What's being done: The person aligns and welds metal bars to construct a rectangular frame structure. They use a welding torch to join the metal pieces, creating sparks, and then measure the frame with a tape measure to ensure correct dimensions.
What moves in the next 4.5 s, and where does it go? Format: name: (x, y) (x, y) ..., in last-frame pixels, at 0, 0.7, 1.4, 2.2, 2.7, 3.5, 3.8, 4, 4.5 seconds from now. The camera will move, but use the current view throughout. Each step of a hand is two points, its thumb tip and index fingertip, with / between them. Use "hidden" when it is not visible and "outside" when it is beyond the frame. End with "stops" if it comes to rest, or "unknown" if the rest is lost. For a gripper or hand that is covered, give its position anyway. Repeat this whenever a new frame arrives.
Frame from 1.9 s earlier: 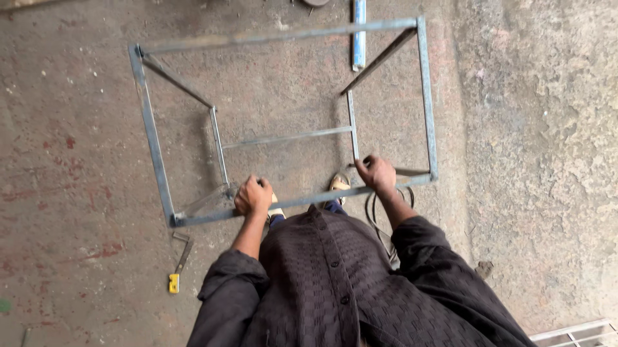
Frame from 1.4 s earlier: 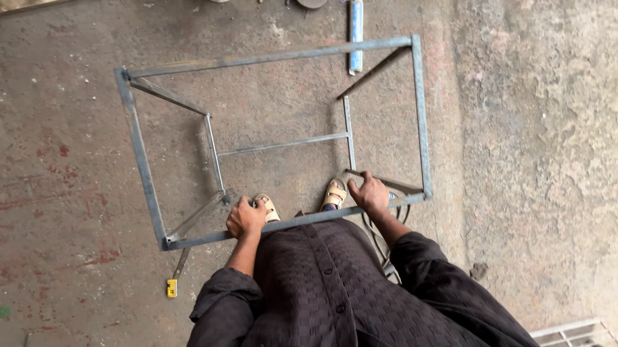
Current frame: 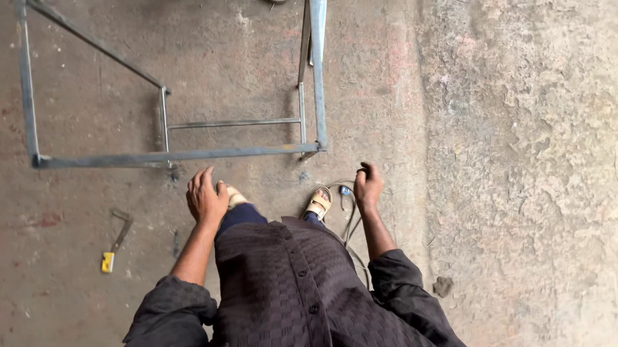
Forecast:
left hand: (222, 184)/(213, 169) (232, 187)/(223, 173) (228, 199)/(219, 186) (127, 186)/(122, 174) (117, 178)/(119, 167) (110, 184)/(116, 176) (105, 183)/(112, 175) stops
right hand: (364, 172)/(364, 163) (372, 164)/(368, 158) (353, 164)/(351, 160) (259, 131)/(265, 105) (255, 125)/(268, 94) (236, 163)/(248, 139) (256, 179)/(270, 162) (256, 181)/(271, 167) (250, 180)/(266, 164)

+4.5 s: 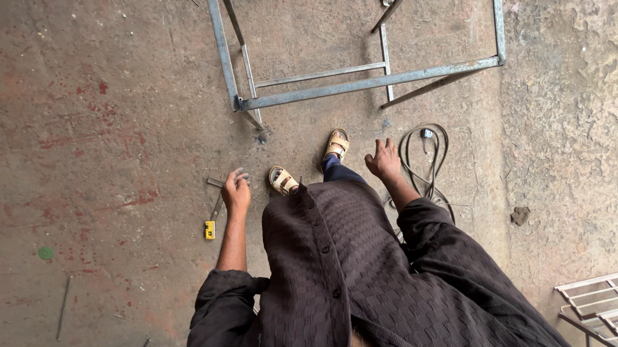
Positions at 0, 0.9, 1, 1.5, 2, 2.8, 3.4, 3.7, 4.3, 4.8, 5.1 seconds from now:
rectangular steel table frame: (333, 72) (320, 69) (321, 61) (316, 32) (323, 52) (324, 58) (313, 73) (279, 105) stops
left hand: (239, 178)/(242, 169) (293, 113)/(291, 105) (301, 101)/(296, 96) (310, 98)/(302, 100) (313, 94)/(301, 97) (340, 100)/(310, 104) (319, 92)/(302, 78) (276, 128)/(258, 113) (196, 234)/(186, 237) (198, 207)/(194, 201) (245, 151)/(222, 131)
right hand: (369, 157)/(379, 140) (368, 113)/(375, 97) (368, 112)/(379, 107) (377, 102)/(386, 100) (379, 101)/(391, 99) (405, 98)/(435, 78) (416, 147)/(441, 138) (397, 161)/(418, 156) (281, 146)/(286, 133) (322, 142)/(331, 131) (406, 196)/(413, 192)

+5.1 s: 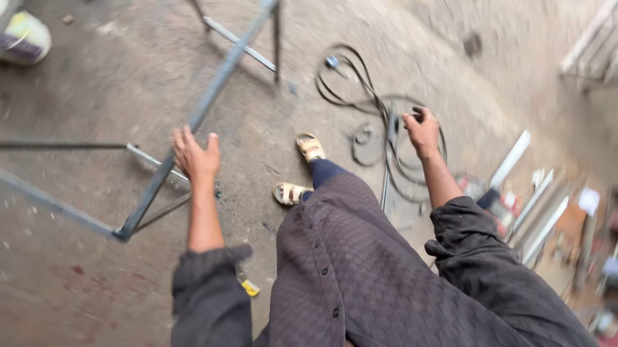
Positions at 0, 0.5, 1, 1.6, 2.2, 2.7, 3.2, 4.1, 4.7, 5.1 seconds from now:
blue tape measure: (332, 62) (332, 62) (332, 62) (332, 62) (394, 59) (368, 75) (382, 126) (408, 77) (442, 109) (433, 109)
left hand: (214, 135)/(182, 124) (231, 92)/(208, 70) (310, 69)/(302, 50) (291, 57)/(283, 62) (267, 49)/(262, 57) (273, 68)/(270, 76) (326, 95)/(316, 102) (334, 50)/(332, 47) (337, 17)/(336, 24) (354, 73)/(355, 80)
right hand: (405, 113)/(411, 106) (406, 189)/(411, 186) (393, 182)/(403, 177) (383, 134)/(388, 135) (379, 82)/(396, 79) (356, 100)/(360, 102) (361, 158)/(360, 157) (394, 106)/(394, 77) (422, 145)/(421, 135) (413, 143)/(412, 133)

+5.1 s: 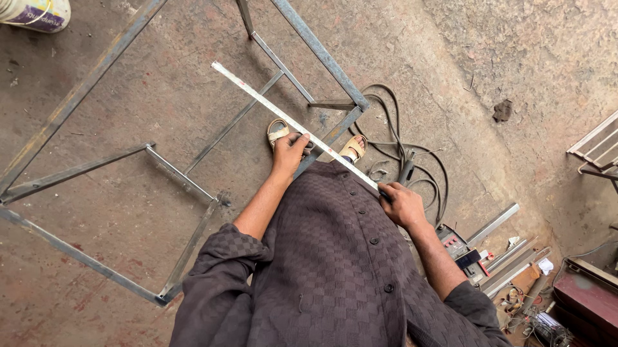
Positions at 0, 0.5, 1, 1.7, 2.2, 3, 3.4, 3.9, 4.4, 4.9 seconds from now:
blue tape measure: (384, 194) (382, 191) (379, 165) (378, 162) (381, 160) (381, 161) (380, 160) (379, 159) stops
left hand: (308, 136)/(310, 140) (304, 135)/(307, 139) (289, 67)/(292, 71) (277, 41)/(278, 47) (286, 52)/(287, 55) (310, 81)/(309, 86) (317, 86)/(317, 92) stops
right hand: (382, 198)/(380, 185) (380, 194)/(377, 183) (376, 170)/(377, 154) (377, 168)/(379, 153) (377, 165)/(379, 153) (377, 166)/(378, 152) (376, 165)/(377, 152) (375, 163)/(376, 151) (373, 163)/(374, 150) (371, 164)/(371, 154)

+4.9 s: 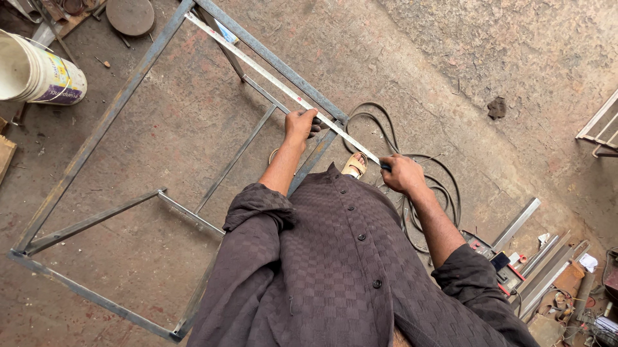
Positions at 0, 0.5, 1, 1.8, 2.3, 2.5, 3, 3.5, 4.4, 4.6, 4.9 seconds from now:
blue tape measure: (385, 166) (386, 166) (373, 166) (354, 191) (318, 225) (306, 240) (293, 247) (287, 241) (285, 247) stops
left hand: (315, 109)/(316, 116) (316, 109)/(316, 116) (307, 111)/(306, 111) (286, 159)/(289, 164) (252, 184)/(252, 188) (219, 185)/(217, 187) (206, 182)/(210, 187) (200, 175)/(202, 183) (195, 188)/(200, 190) stops
right hand: (383, 172)/(382, 161) (384, 173)/(381, 162) (372, 173)/(369, 154) (352, 198)/(346, 189) (317, 235)/(314, 223) (301, 249)/(301, 237) (289, 257)/(290, 243) (284, 251)/(284, 238) (281, 255)/(283, 245) stops

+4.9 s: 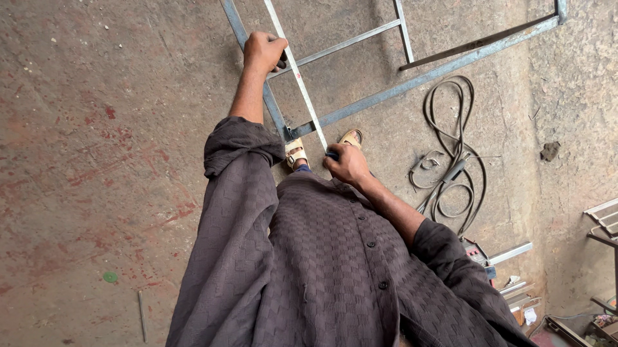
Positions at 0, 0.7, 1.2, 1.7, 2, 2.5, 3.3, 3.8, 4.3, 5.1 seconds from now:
blue tape measure: (332, 155) (341, 157) (431, 165) (447, 158) (447, 159) (449, 162) (447, 161) (449, 162) (459, 164) outside
left hand: (283, 41)/(283, 51) (281, 43)/(282, 50) (345, 82)/(339, 94) (432, 115)/(418, 116) (435, 122)/(424, 121) (434, 126)/(424, 124) (427, 116)/(415, 124) (429, 124)/(421, 124) (427, 109)/(423, 115) (425, 102)/(435, 112)
right hand: (327, 160)/(329, 153) (337, 161)/(338, 153) (425, 170)/(426, 159) (446, 163)/(443, 153) (447, 165)/(442, 155) (448, 167)/(443, 158) (447, 166)/(442, 158) (448, 167)/(444, 157) (459, 170)/(452, 161) outside

